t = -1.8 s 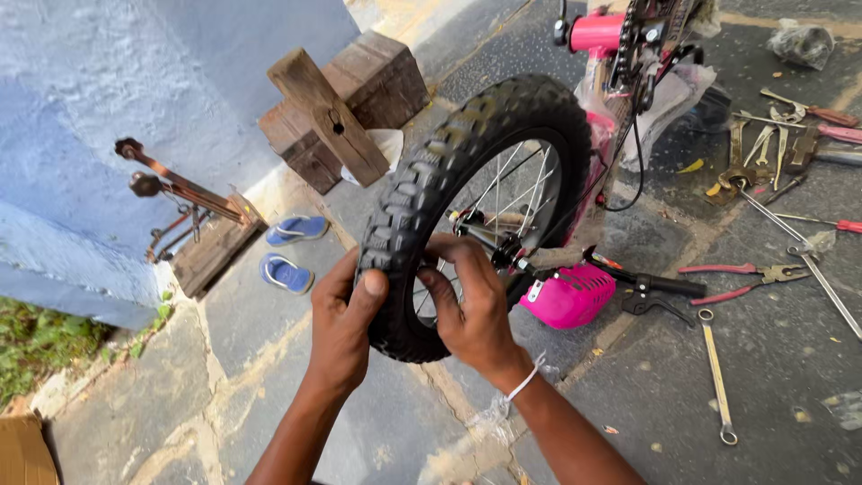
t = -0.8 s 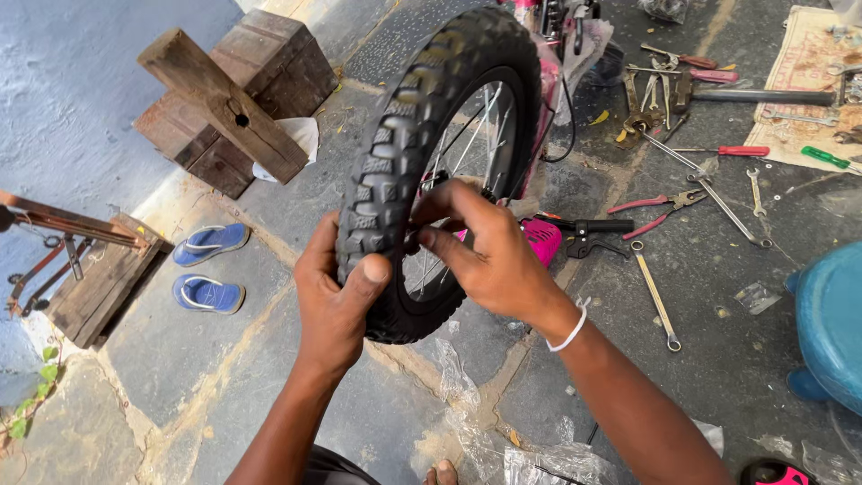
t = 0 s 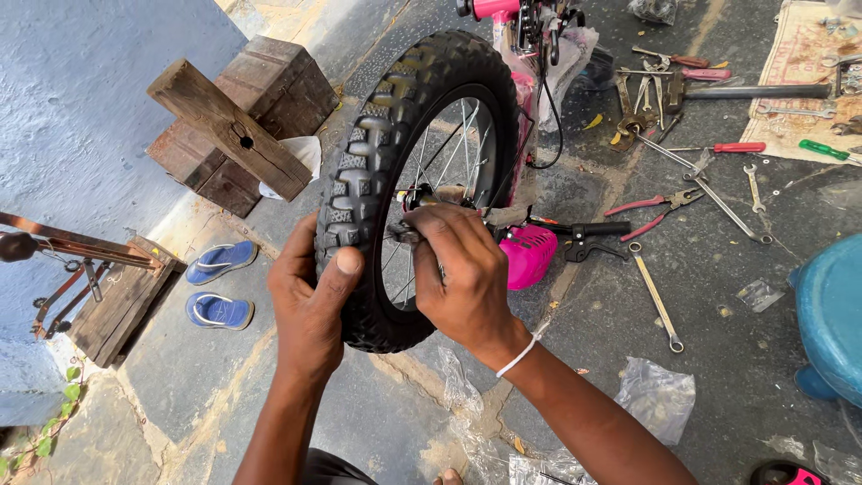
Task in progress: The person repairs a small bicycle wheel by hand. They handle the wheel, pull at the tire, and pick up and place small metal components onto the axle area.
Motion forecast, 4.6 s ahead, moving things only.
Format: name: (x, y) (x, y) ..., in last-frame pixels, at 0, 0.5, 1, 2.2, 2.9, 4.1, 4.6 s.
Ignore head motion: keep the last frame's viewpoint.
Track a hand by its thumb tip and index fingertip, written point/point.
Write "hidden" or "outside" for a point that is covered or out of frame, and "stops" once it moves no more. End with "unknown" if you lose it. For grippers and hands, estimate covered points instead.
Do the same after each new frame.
small round metal spoke wrench: (403, 232) (395, 236) (402, 235) (394, 248) (403, 246) (403, 234) (421, 252)
left hand: (351, 256)/(348, 211) (353, 252)/(372, 237) (351, 248)/(374, 236) (348, 285)/(357, 247) (361, 278)/(365, 238) (354, 257)/(370, 243) (358, 282)/(344, 227)
right hand: (420, 241)/(410, 213) (411, 244)/(405, 221) (408, 244)/(411, 219) (408, 257)/(405, 223) (413, 241)/(416, 228) (402, 250)/(406, 221) (408, 269)/(433, 235)

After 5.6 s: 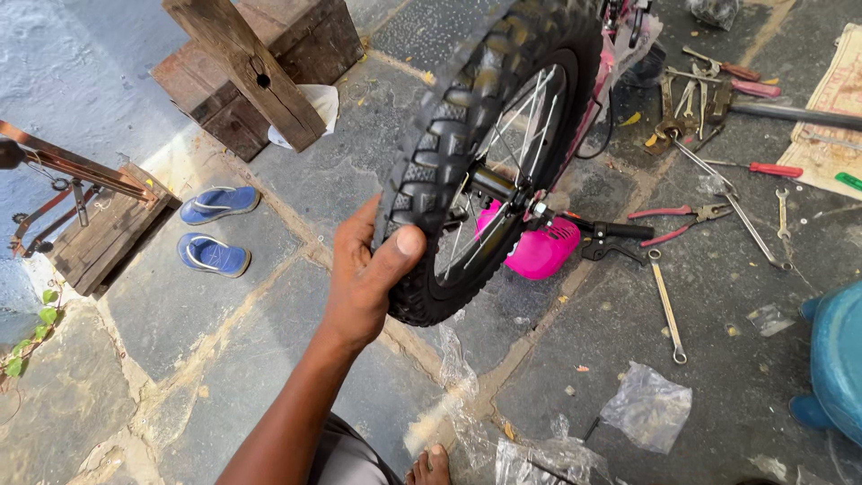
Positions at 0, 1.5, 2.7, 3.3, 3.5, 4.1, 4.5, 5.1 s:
small bicycle wheel with black knobby tire: (488, 162) (445, 231) (502, 147) (569, 145) (537, 150) (463, 181) (455, 198) (506, 188)
blue plastic stool: (835, 361) (835, 361) outside (532, 459) outside outside outside outside
crumpled clear plastic packet: (545, 459) (628, 406) hidden hidden hidden hidden hidden hidden
left hand: (412, 238)/(432, 203) (369, 265)/(399, 237) (432, 218)/(406, 192) (546, 176)/(525, 197) (495, 189)/(490, 209) (452, 172)/(468, 203) (443, 161)/(463, 192) (462, 210)/(466, 221)
right hand: (444, 293)/(437, 261) (636, 404)/(645, 390) outside (544, 445)/(532, 431) outside/(522, 466) outside (540, 377)/(542, 365) (503, 246)/(516, 198)

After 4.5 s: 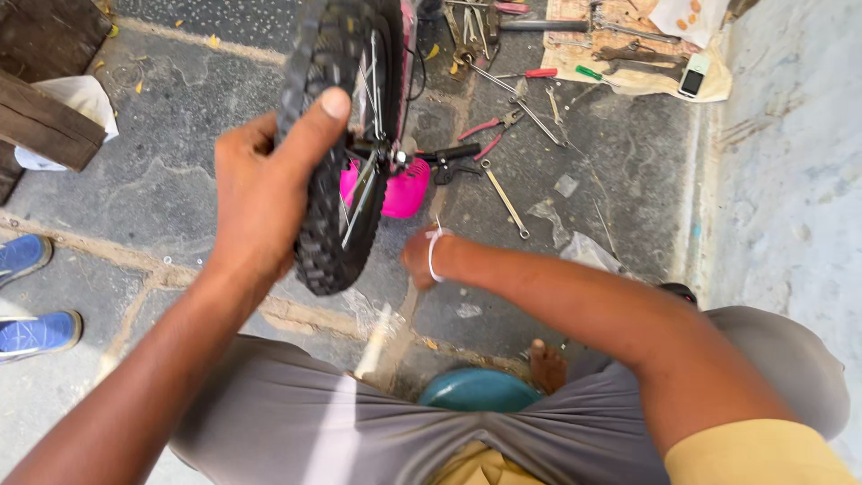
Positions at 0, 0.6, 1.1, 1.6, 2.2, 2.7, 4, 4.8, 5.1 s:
small bicycle wheel with black knobby tire: (347, 135) (372, 120) (367, 120) (374, 122) (372, 108) (352, 114) (369, 111) (351, 116) (358, 111)
small round metal spoke wrench: hidden hidden (361, 196) (384, 176) (341, 157) (324, 180) (369, 177) (335, 179) (343, 168)
left hand: (333, 102)/(345, 131) (350, 146)/(345, 161) (346, 208)/(304, 180) (357, 222)/(321, 203) (357, 171)/(293, 140) (335, 194)/(299, 180) (365, 202)/(273, 151) (320, 196)/(299, 186) (326, 189)/(310, 178)
right hand: (427, 283)/(424, 274) (382, 172)/(380, 128) (369, 201)/(364, 177) (385, 187)/(387, 168) (338, 175)/(329, 141) (328, 192)/(319, 155) (362, 196)/(377, 163) (342, 182)/(342, 154) (351, 195)/(355, 162)

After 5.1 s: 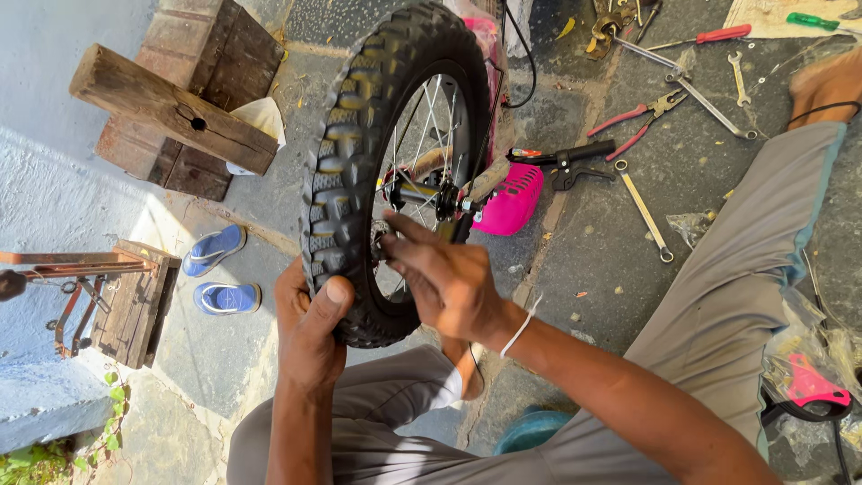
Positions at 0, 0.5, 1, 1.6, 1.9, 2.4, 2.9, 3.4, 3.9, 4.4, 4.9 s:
small bicycle wheel with black knobby tire: (397, 175) (393, 185) (393, 183) (398, 181) (398, 181) (395, 179) (397, 182) (390, 195) (393, 195) (396, 191) (403, 189)
small round metal spoke wrench: (381, 240) (374, 251) (378, 249) (382, 247) (385, 263) (375, 240) (380, 238) (385, 248) (390, 258) (391, 250) (395, 249)
left hand: (337, 285)/(354, 246) (332, 292)/(345, 251) (336, 293)/(351, 254) (341, 291)/(352, 252) (354, 295)/(331, 239) (349, 301)/(322, 235) (356, 291)/(347, 238) (361, 277)/(361, 245) (364, 321)/(340, 249) (349, 299)/(353, 246) (355, 298)/(366, 254)
right hand: (392, 266)/(391, 236) (397, 244)/(385, 229) (381, 280)/(366, 219) (384, 270)/(391, 242) (386, 274)/(391, 249) (387, 253)/(379, 224) (389, 250)/(373, 217) (395, 272)/(379, 233) (402, 275)/(402, 253) (402, 283)/(381, 235) (402, 262)/(398, 243)

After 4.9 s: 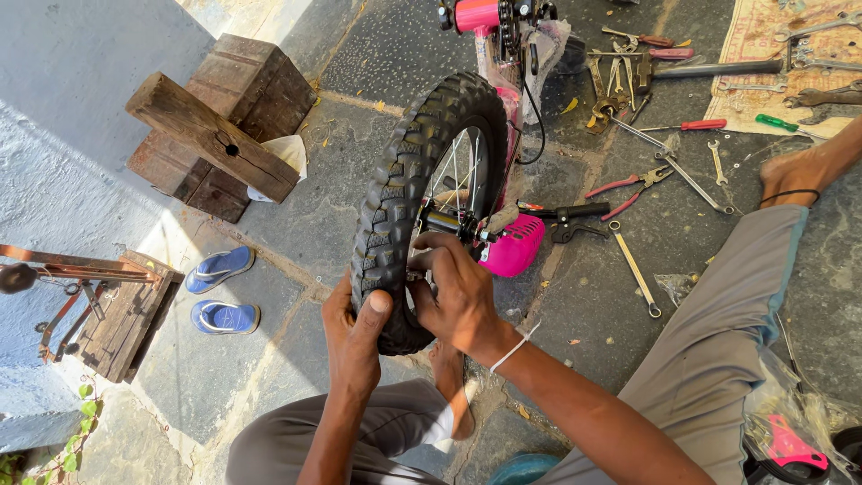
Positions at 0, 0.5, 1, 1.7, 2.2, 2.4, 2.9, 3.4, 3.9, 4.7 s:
small bicycle wheel with black knobby tire: (431, 213) (427, 216) (425, 215) (425, 217) (432, 209) (430, 212) (422, 220) (430, 222) (410, 265) (478, 193)
small round metal spoke wrench: (416, 264) (412, 269) (408, 275) (414, 265) (419, 258) (431, 259) (410, 265) (421, 259) (419, 246) (489, 266)
left hand: (381, 299)/(388, 267) (378, 294)/(382, 263) (372, 311)/(365, 262) (377, 306)/(362, 261) (393, 297)/(393, 260) (388, 311)/(365, 245) (372, 294)/(378, 259) (381, 283)/(392, 258) (383, 233)/(361, 207) (471, 357)/(476, 356)
right hand: (420, 277)/(420, 258) (413, 287)/(405, 255) (416, 282)/(416, 259) (408, 277)/(396, 242) (418, 271)/(417, 245) (420, 275)/(431, 251) (412, 286)/(401, 242) (424, 272)/(418, 244) (416, 252)/(435, 232) (496, 286)/(490, 267)

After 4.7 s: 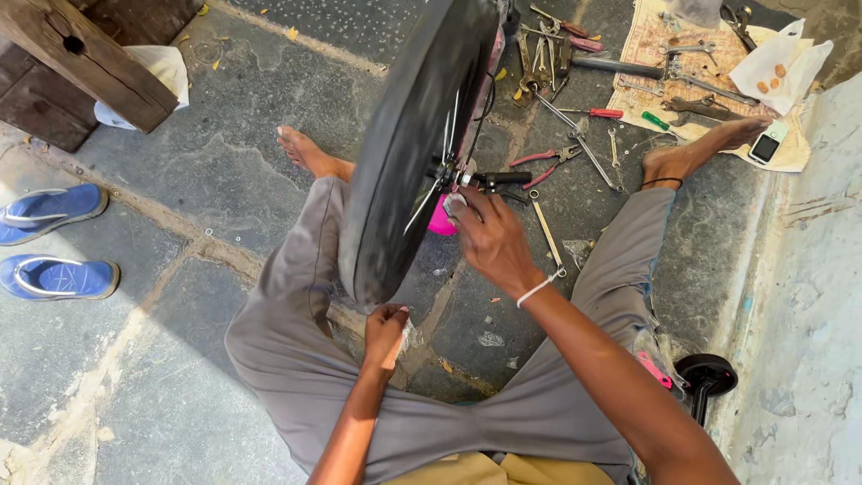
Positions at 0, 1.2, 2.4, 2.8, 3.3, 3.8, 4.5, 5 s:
small bicycle wheel with black knobby tire: (420, 148) (424, 153) (415, 156) (431, 131) (438, 134) (443, 133) (456, 143) (451, 135)
small round metal spoke wrench: (455, 206) (454, 190) (451, 195) (457, 227) (421, 201) (419, 186) (428, 184) (434, 182)
left hand: (405, 308)/(408, 307) (415, 292)/(349, 250) (415, 282)/(383, 265) (396, 287)/(348, 250) (403, 240)/(359, 200) (413, 212)/(376, 185) (426, 207)/(404, 186) (425, 203)/(395, 170)
right hand: (460, 226)/(457, 206) (462, 204)/(448, 186) (459, 206)/(446, 190) (455, 236)/(465, 222) (416, 223)/(430, 198) (418, 197)/(423, 161) (428, 226)/(429, 203) (431, 193)/(441, 174)

